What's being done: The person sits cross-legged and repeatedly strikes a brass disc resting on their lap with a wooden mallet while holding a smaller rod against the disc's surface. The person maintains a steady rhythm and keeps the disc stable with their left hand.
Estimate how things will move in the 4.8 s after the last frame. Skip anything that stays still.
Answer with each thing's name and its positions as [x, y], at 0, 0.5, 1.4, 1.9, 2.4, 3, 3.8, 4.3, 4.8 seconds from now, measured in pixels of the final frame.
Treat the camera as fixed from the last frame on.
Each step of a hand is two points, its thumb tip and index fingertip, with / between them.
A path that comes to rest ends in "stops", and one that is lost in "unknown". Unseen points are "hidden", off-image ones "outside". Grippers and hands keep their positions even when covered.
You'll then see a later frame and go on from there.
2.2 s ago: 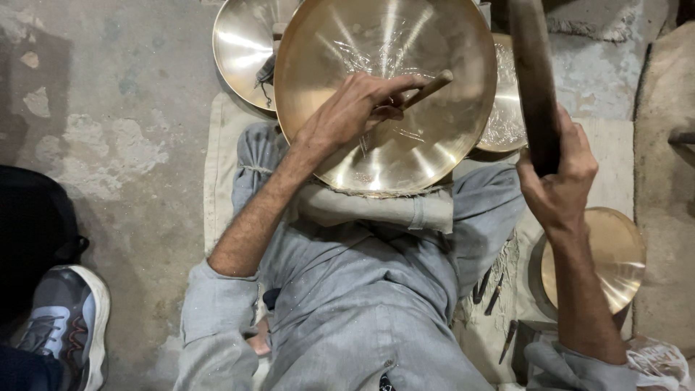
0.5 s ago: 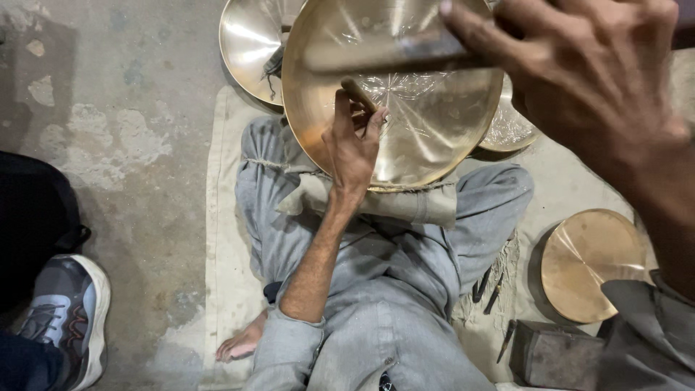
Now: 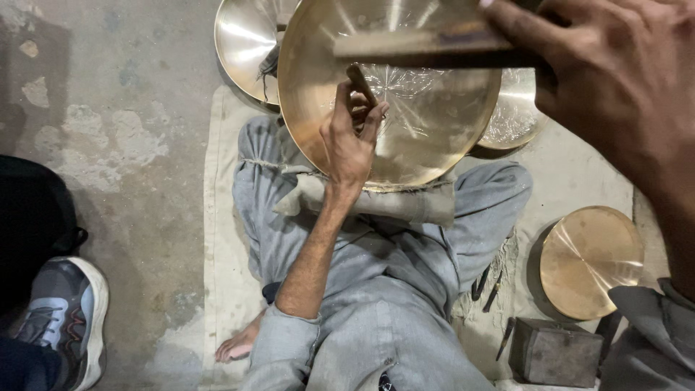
long wooden mallet stick: [510, 46] [504, 25] [522, 49] [561, 56] [556, 63] [513, 72] [512, 44] [536, 62] [525, 70]
small engraving chisel rod: [367, 92] [367, 96] [394, 88] [397, 89] [410, 97] [383, 87] [388, 93] [404, 100] [404, 100]
left hand: [381, 104]/[364, 86] [379, 105]/[363, 86] [393, 106]/[389, 70] [389, 102]/[395, 69] [396, 111]/[413, 85] [383, 101]/[378, 65] [390, 109]/[385, 74] [399, 113]/[415, 81] [397, 115]/[413, 77]
right hand: [529, 47]/[501, 11] [535, 41]/[514, 25] [542, 77]/[537, 18] [545, 91]/[572, 25] [535, 119]/[566, 65] [518, 138]/[543, 83] [533, 76]/[528, 4] [530, 118]/[539, 80] [527, 126]/[535, 78]

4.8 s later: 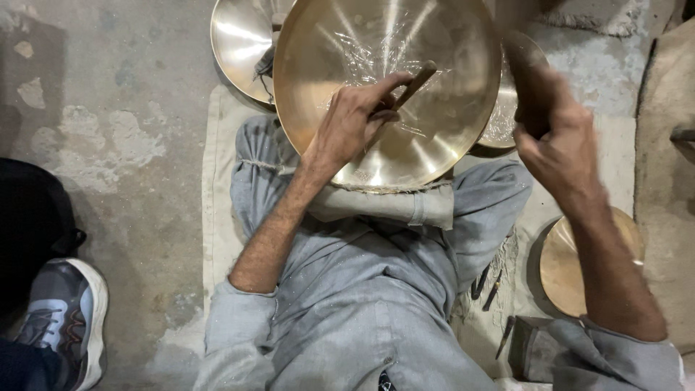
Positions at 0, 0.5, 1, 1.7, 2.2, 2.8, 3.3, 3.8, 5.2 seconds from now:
long wooden mallet stick: [526, 67] [507, 84] [545, 52] [519, 62] [491, 49] [444, 18] [460, 40] [480, 40] [542, 45]
small engraving chisel rod: [403, 98] [398, 88] [405, 93] [400, 93] [387, 88] [368, 93] [360, 108] [367, 100] [408, 93]
left hand: [396, 114]/[412, 75] [393, 93]/[406, 64] [393, 108]/[412, 74] [396, 104]/[410, 66] [382, 100]/[386, 68] [383, 107]/[361, 77] [379, 113]/[337, 85] [381, 110]/[365, 89] [398, 111]/[412, 71]
right hand: [527, 123]/[535, 75] [535, 124]/[537, 88] [538, 114]/[566, 56] [526, 102]/[539, 48] [522, 74]/[509, 26] [483, 34]/outside [472, 32]/[435, 19] [473, 55]/[459, 8] [530, 112]/[554, 51]

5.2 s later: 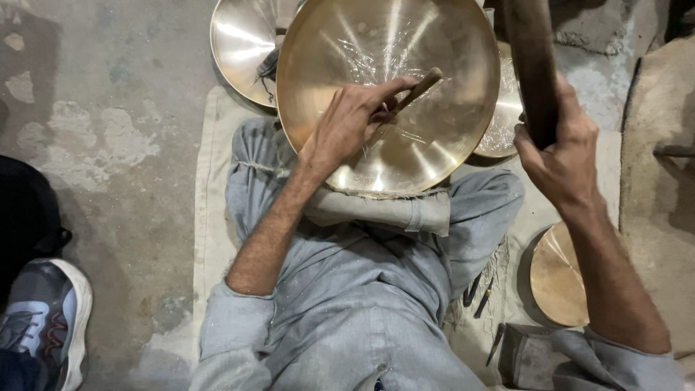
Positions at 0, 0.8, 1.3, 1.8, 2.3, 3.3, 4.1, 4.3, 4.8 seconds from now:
long wooden mallet stick: [534, 60] [507, 76] [506, 69] [503, 77] [493, 69] [472, 48] [473, 47] [488, 51] [502, 63]
small engraving chisel rod: [404, 101] [392, 97] [389, 93] [393, 97] [386, 97] [358, 113] [359, 109] [360, 109] [374, 102]
left hand: [394, 118]/[409, 79] [385, 111]/[396, 76] [384, 110]/[385, 70] [382, 115]/[391, 79] [381, 117]/[372, 81] [376, 124]/[350, 99] [373, 117]/[353, 98] [376, 122]/[357, 96] [380, 119]/[364, 87]
right hand: [522, 124]/[546, 66] [518, 124]/[510, 57] [519, 110]/[504, 46] [534, 103]/[515, 56] [525, 90]/[500, 46] [508, 66]/[472, 28] [505, 62]/[499, 42] [522, 50]/[499, 34] [533, 66]/[522, 43]

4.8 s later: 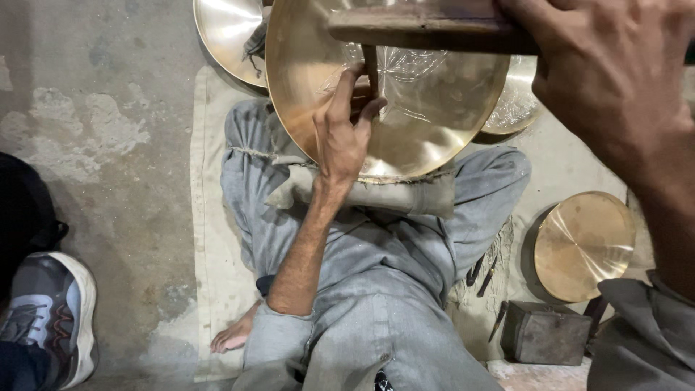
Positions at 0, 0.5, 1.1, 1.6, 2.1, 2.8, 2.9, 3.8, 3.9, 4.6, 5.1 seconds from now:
long wooden mallet stick: [510, 30] [510, 74] [504, 65] [523, 31] [520, 47] [512, 69] [527, 80] [514, 79] [522, 82] [544, 64] [524, 97]
small engraving chisel rod: [372, 78] [401, 84] [376, 80] [375, 83] [386, 82] [399, 89] [398, 93] [400, 95] [400, 96] [398, 101] [358, 59]
left hand: [379, 96]/[361, 62] [392, 103]/[402, 63] [376, 93]/[370, 55] [380, 103]/[368, 63] [375, 94]/[383, 60] [388, 109]/[404, 74] [389, 110]/[406, 73] [390, 117]/[405, 77] [389, 119]/[403, 77] [388, 129]/[402, 85] [362, 73]/[360, 39]
right hand: [544, 33]/[533, 7] [552, 106]/[543, 65] [524, 120]/[533, 94] [512, 68]/outside [523, 83]/[521, 23] [527, 118]/[541, 65] [513, 122]/[535, 71] [520, 120]/[538, 77] [513, 135]/[526, 84] [510, 132]/[533, 96] [497, 156]/[516, 123]

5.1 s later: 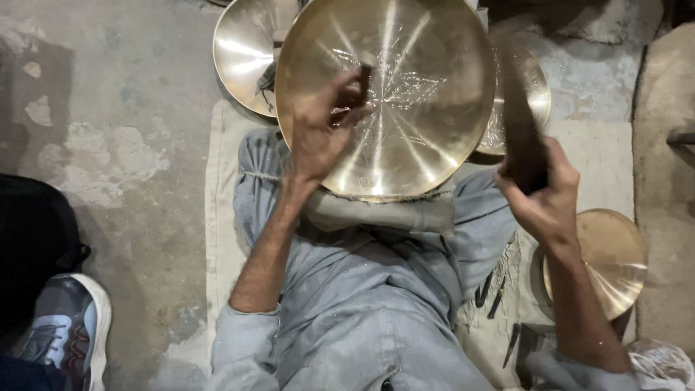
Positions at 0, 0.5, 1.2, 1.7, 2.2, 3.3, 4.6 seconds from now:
long wooden mallet stick: [521, 119] [518, 97] [480, 80] [480, 80] [480, 86] [506, 96] [521, 96]
small engraving chisel rod: [362, 89] [392, 75] [397, 77] [398, 81] [401, 87] [402, 93] [385, 73]
left hand: [365, 102]/[363, 72] [387, 93]/[395, 56] [386, 96]/[400, 61] [386, 99]/[400, 66] [391, 99]/[405, 71] [386, 108]/[404, 76] [382, 88]/[386, 55]
right hand: [499, 176]/[515, 144] [467, 174]/[475, 164] [503, 135]/[516, 96] [495, 128]/[511, 101] [494, 139]/[510, 103] [515, 149]/[536, 124] [519, 160]/[555, 130]

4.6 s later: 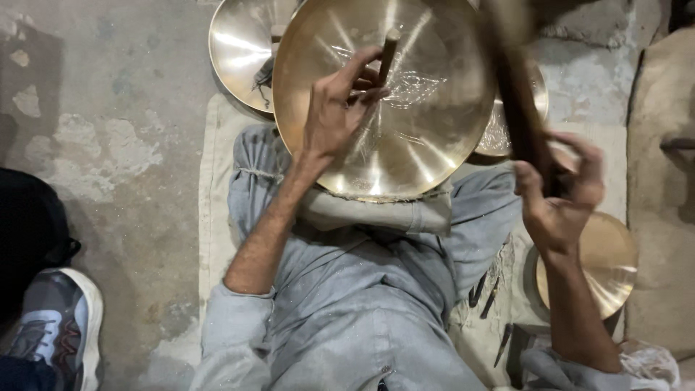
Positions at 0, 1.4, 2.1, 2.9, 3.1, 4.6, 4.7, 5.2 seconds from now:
long wooden mallet stick: [519, 98] [512, 30] [513, 39] [502, 27] [505, 37] [487, 94] [488, 95] [511, 79]
small engraving chisel rod: [383, 71] [391, 67] [388, 72] [380, 81] [379, 82] [396, 90] stops
left hand: [380, 86]/[385, 53] [385, 85]/[387, 49] [388, 93]/[384, 58] [388, 94]/[374, 61] [386, 97]/[372, 64] [386, 103]/[399, 72] [385, 105]/[401, 74] [387, 109]/[405, 75]
right hand: [515, 161]/[552, 133] [530, 51]/outside [538, 60]/[516, 10] [527, 42]/outside [522, 48]/[490, 10] [508, 139]/[514, 96] [505, 138]/[515, 92] [515, 117]/[532, 65]

